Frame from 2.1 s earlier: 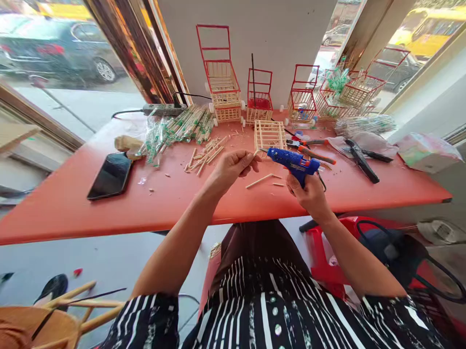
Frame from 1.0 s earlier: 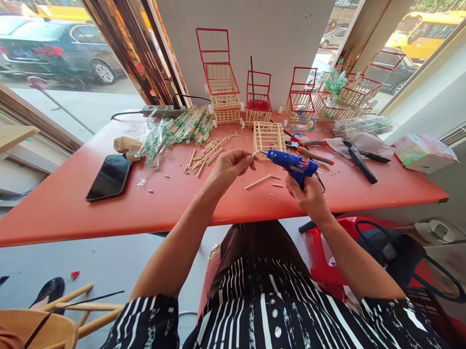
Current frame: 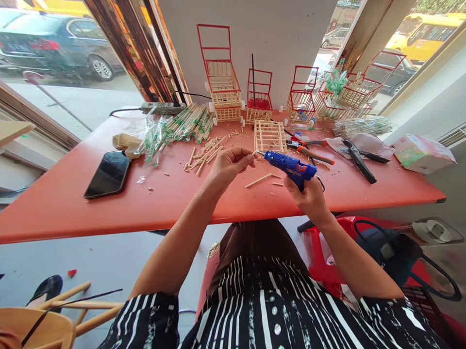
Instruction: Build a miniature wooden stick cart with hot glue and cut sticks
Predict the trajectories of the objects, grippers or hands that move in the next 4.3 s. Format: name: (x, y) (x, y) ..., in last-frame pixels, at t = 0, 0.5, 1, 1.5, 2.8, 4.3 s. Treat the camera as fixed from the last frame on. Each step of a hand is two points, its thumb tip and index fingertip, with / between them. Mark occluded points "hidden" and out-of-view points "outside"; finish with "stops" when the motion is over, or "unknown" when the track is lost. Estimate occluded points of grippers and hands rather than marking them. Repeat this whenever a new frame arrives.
blue hot glue gun: (292, 167) (291, 167) (292, 164) (293, 167) (295, 167) (325, 142)
right hand: (280, 176)/(291, 189) (280, 176)/(292, 190) (281, 172)/(294, 189) (284, 175)/(300, 190) (285, 175)/(302, 190) (327, 153)/(327, 140)

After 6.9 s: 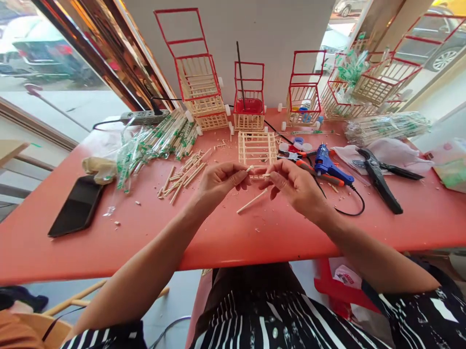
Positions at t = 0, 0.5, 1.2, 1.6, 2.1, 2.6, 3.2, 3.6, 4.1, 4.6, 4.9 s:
wooden stick with glued tip: (248, 172) (222, 164) (239, 175) (258, 192) (247, 196) (234, 199) (229, 184) (233, 194) (235, 198) (238, 198) (239, 198)
short wooden stick: (267, 175) (268, 235) (264, 177) (289, 162) hidden hidden hidden (258, 184) (250, 187) (245, 189) (247, 189)
left hand: (256, 173)/(253, 175) (229, 154)/(227, 155) (248, 178)/(247, 175) (267, 197)/(259, 195) (253, 202)/(248, 203) (240, 204)/(235, 207) (237, 187)/(234, 188) (246, 186)/(243, 181) (241, 188)/(243, 185) (244, 190)/(246, 186) (245, 192)/(246, 187)
right hand: (264, 171)/(268, 177) (264, 224)/(273, 231) (265, 170)/(272, 176) (283, 158)/(282, 167) (302, 147)/(294, 158) (403, 104)/(369, 128) (305, 147)/(305, 151) (260, 177)/(266, 179) (256, 178)/(259, 182) (251, 180)/(256, 183) (251, 181)/(257, 182)

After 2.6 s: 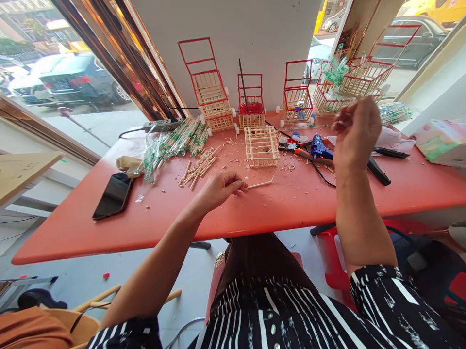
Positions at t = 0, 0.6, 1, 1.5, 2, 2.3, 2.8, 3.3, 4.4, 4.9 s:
wooden stick with glued tip: (245, 180) (240, 165) (245, 170) (246, 175) (248, 175) (249, 175) (248, 175) (249, 167) stops
short wooden stick: hidden hidden (266, 151) (259, 158) (256, 160) stops
left hand: (250, 183)/(245, 188) (248, 165)/(244, 170) (255, 159)/(251, 162) (251, 164)/(251, 166) (253, 165)/(254, 168) (255, 166)/(254, 168) (255, 166)/(252, 169) (256, 166)/(252, 169) (256, 165)/(251, 169) (250, 165)/(250, 169)
right hand: (367, 89)/(347, 112) (297, 124)/(299, 131) (265, 151)/(270, 157) (262, 157)/(265, 160) (258, 159)/(262, 162) (258, 157)/(263, 162) (258, 157)/(264, 161) (258, 157)/(264, 162) (257, 158)/(263, 163) (258, 159)/(261, 165)

